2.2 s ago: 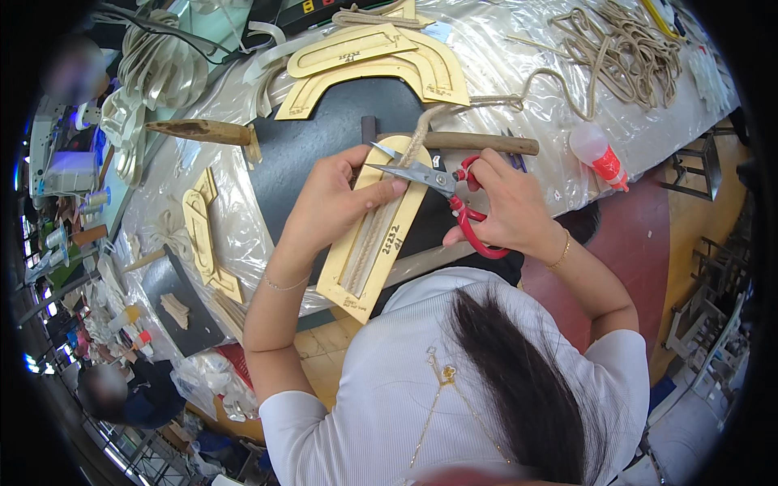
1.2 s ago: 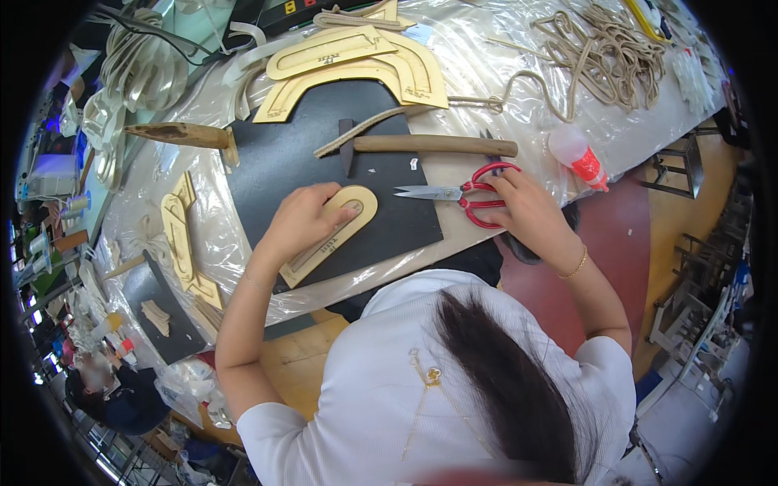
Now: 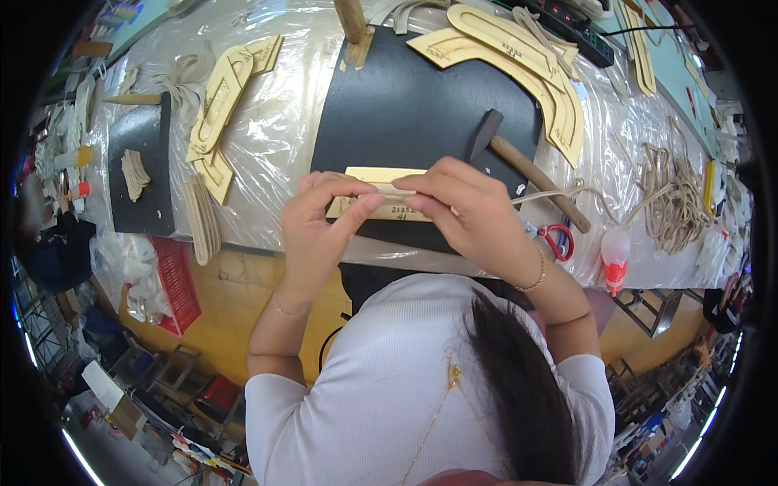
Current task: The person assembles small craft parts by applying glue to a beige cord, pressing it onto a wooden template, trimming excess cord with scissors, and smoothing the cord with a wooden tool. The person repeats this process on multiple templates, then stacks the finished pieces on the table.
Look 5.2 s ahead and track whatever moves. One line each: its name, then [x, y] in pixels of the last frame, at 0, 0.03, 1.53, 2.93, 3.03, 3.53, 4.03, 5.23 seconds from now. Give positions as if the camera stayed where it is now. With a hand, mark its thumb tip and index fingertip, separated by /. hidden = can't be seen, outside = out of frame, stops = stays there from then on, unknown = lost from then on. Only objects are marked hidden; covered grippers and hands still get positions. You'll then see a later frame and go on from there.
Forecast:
straight slotted wooden template: [391, 196] [391, 195] [386, 195] [370, 180] [371, 180] [370, 180] [395, 210] [397, 208]
long beige cord: [535, 196] [536, 194] [512, 191] [522, 165] [522, 165] [532, 169] [515, 134] [507, 170]
coiled beige cord piece: [389, 193] [388, 194] [384, 194] [371, 178] [372, 178] [373, 178] [394, 211] [396, 214]
left hand: [376, 202]/[367, 185] [373, 200]/[365, 185] [377, 224]/[371, 195] [389, 204]/[381, 166] [388, 204]/[382, 166] [394, 197]/[400, 162] [368, 204]/[388, 178] [377, 204]/[395, 174]
right hand: [408, 212]/[404, 191] [403, 213]/[398, 192] [409, 199]/[401, 190] [439, 172]/[413, 164] [440, 173]/[412, 165] [448, 174]/[421, 159] [410, 155]/[398, 152] [404, 167]/[413, 165]

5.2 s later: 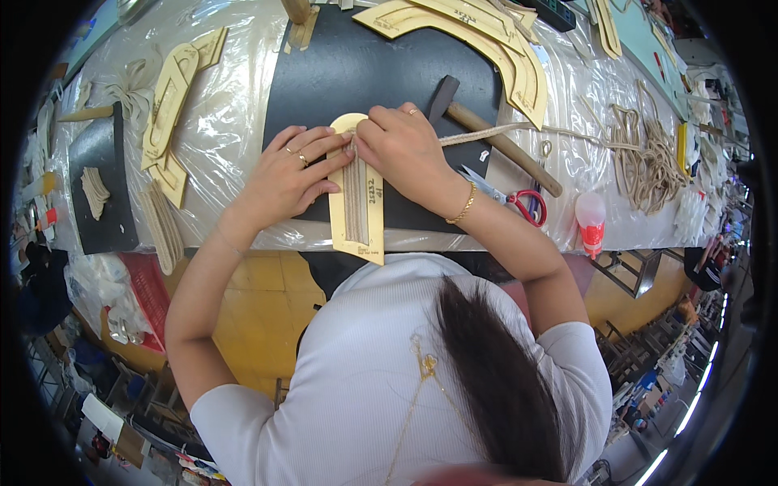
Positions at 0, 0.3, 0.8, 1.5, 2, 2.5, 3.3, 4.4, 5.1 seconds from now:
straight slotted wooden template: [356, 188] [366, 188] [345, 159] [358, 149] [354, 147] [350, 146] [327, 154] [348, 148] [383, 134]
wooden-handled hammer: [496, 139] [496, 139] [496, 139] [496, 139] [496, 139] [496, 139] [496, 139] [495, 141] [558, 181]
long beige cord: [468, 137] [457, 140] [442, 121] [450, 120] [477, 120] [470, 122] [478, 124] [466, 126] [473, 112]
coiled beige cord piece: [355, 194] [370, 197] [336, 152] [345, 144] [352, 146] [345, 146] [328, 154] [348, 148] [378, 135]
left hand: [334, 187]/[350, 154] [341, 187]/[344, 153] [331, 179]/[317, 148] [331, 169]/[319, 140] [331, 170]/[317, 127] [330, 173]/[331, 132] [353, 177]/[349, 138] [360, 163]/[337, 114] [341, 173]/[321, 142]
right hand: [359, 145]/[368, 141] [346, 146]/[350, 141] [334, 140]/[316, 127] [349, 140]/[326, 126] [388, 143]/[354, 132] [383, 152]/[352, 141] [403, 153]/[376, 142] [501, 177]/[513, 155] [539, 187]/[534, 175]

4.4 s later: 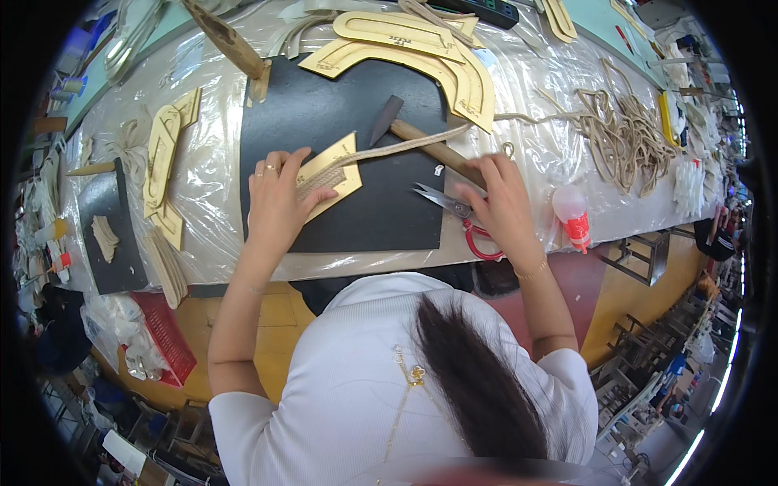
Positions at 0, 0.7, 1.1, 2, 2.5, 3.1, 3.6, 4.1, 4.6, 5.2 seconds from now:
straight slotted wooden template: [316, 183] [344, 166] [342, 166] [341, 160] [339, 161] [332, 159] [340, 156] stops
wooden-handled hammer: [444, 153] [514, 179] [386, 187] [344, 186] [354, 189] [376, 190] [403, 180] [418, 178] [439, 171] [405, 182]
long beige cord: [407, 146] [418, 127] stops
coiled beige cord piece: [316, 183] [340, 168] [341, 168] [340, 162] stops
left hand: [329, 196]/[302, 154] [314, 207]/[291, 181] [307, 211]/[296, 185] [310, 217]/[301, 187] [297, 213]/[280, 191] [296, 193]/[271, 163] [315, 189]/[286, 158] [315, 187]/[293, 166] [313, 188]/[295, 168] [308, 193]/[278, 171]
right hand: [463, 187]/[471, 164] [497, 190]/[492, 179] [377, 194]/[343, 165] [352, 191]/[297, 168] [361, 195]/[303, 179] [370, 198]/[328, 172] [392, 189]/[350, 162] [410, 185]/[376, 154] [434, 177]/[404, 144] [393, 186]/[358, 157]

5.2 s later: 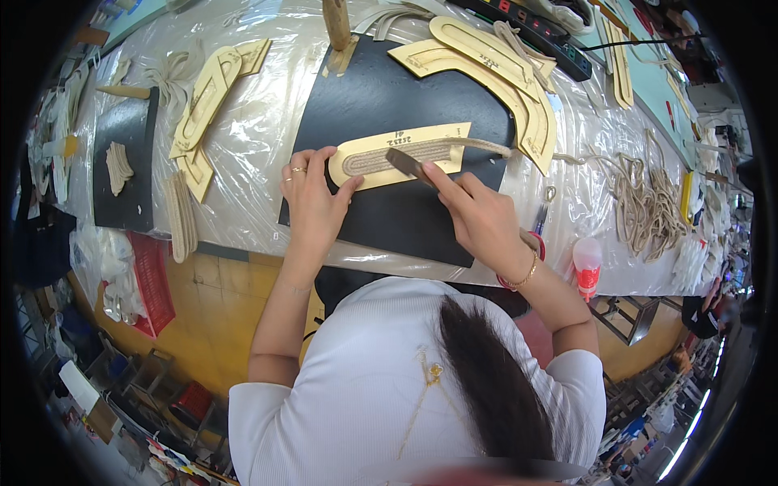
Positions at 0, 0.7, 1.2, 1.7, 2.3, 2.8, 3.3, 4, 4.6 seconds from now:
red-handled scissors: [523, 255] [523, 255] [523, 255] [523, 255] [523, 255] [523, 255] [523, 255] [506, 240] [508, 263]
wooden-handled hammer: [462, 199] [448, 189] [463, 189] [497, 195] [466, 198] [479, 209] [535, 224] [575, 215] [575, 215]
long beige cord: [486, 145] [486, 145] [486, 145] [486, 145] [486, 145] [486, 145] [486, 145] [483, 175] [501, 156]
coiled beige cord piece: [395, 157] [395, 156] [394, 156] [394, 156] [392, 156] [394, 156] [393, 155] [374, 169] [419, 202]
left hand: [356, 181]/[331, 150] [359, 183]/[348, 155] [365, 175]/[350, 153] [361, 172]/[348, 152] [361, 172]/[348, 153] [359, 172]/[348, 153] [360, 173]/[345, 151] [348, 168]/[336, 166] [388, 226]/[387, 197]
right hand: [446, 198]/[425, 162] [432, 189]/[408, 150] [445, 186]/[428, 145] [475, 189]/[466, 148] [438, 190]/[419, 151] [453, 201]/[438, 165] [510, 221]/[519, 189] [511, 268]/[522, 246] [482, 289]/[481, 256]

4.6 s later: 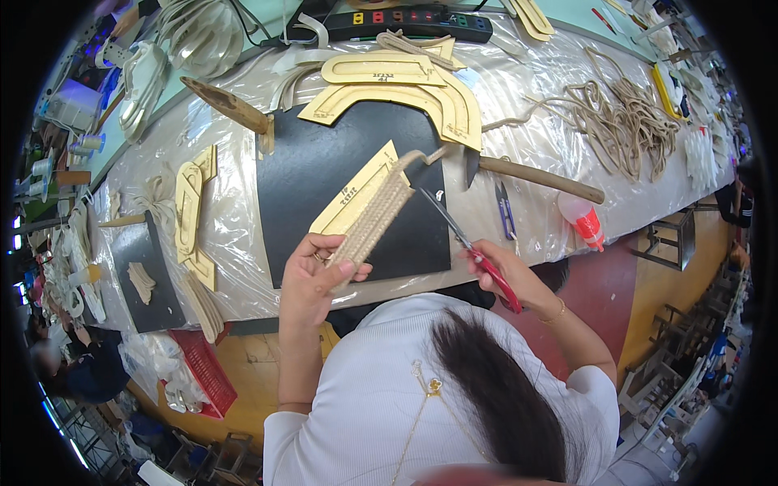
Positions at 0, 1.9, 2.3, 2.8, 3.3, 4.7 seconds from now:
red-handled scissors: [472, 252] [447, 212] [453, 216] stops
glue bottle with red label: [581, 219] [581, 219] [581, 219] [576, 211] [531, 158] [471, 131]
long beige cord: [423, 157] [390, 165] stops
coiled beige cord piece: [368, 231] [303, 252] [352, 253] [369, 253] [366, 279] [354, 282]
left hand: [348, 262]/[341, 238] [327, 278]/[310, 247] [341, 245]/[340, 237] [377, 223]/[381, 224] [388, 236]/[396, 244] [379, 254]/[384, 260]
right hand: [463, 285]/[462, 254] [456, 246]/[461, 208] [522, 241]/[530, 225] [569, 225]/[589, 196] [601, 225]/[491, 88] [583, 155]/[453, 69]

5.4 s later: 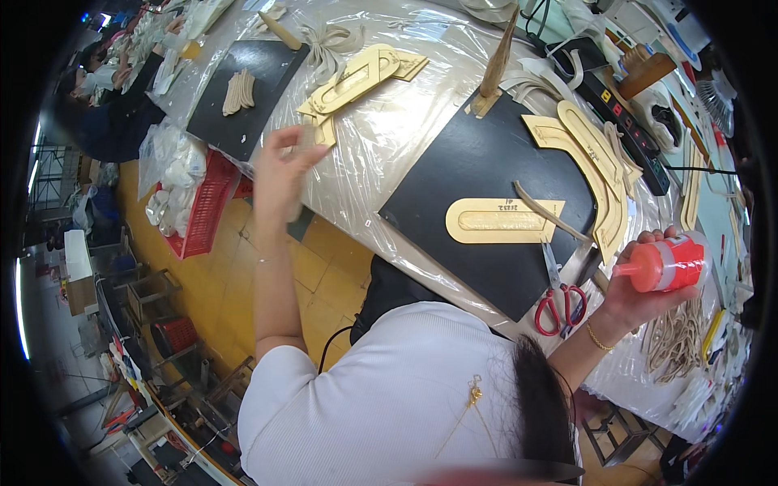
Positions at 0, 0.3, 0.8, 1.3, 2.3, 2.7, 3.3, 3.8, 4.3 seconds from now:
straight slotted wooden template: [502, 221] [502, 221] [502, 221] [494, 219] [554, 237] [554, 237] [554, 237] [511, 217] [527, 120]
glue bottle with red label: [664, 264] [631, 250] [593, 220] [554, 206] [663, 278] [733, 321] [733, 325] [644, 353] [640, 370]
long beige cord: [550, 216] [550, 216] [550, 216] [550, 216] [551, 213] [607, 255] [616, 262] [586, 223] [586, 223]
coiled beige cord piece: [292, 188] [288, 162] [303, 167] stops
left hand: [326, 148]/[307, 131] [287, 144]/[269, 134] [344, 148]/[308, 109] [456, 242]/[456, 202] [513, 187]/[516, 176] [589, 243]/[592, 236] [593, 250]/[598, 242] [468, 250]/[505, 189] [466, 130]/[536, 80]
right hand: [695, 302]/[671, 226] [651, 277]/[641, 228] [563, 226]/[585, 213] [516, 221]/[540, 202] [665, 298]/[650, 260] [701, 321]/[704, 256] [694, 323]/[695, 253] [613, 348]/[630, 348] [616, 345]/[648, 345]

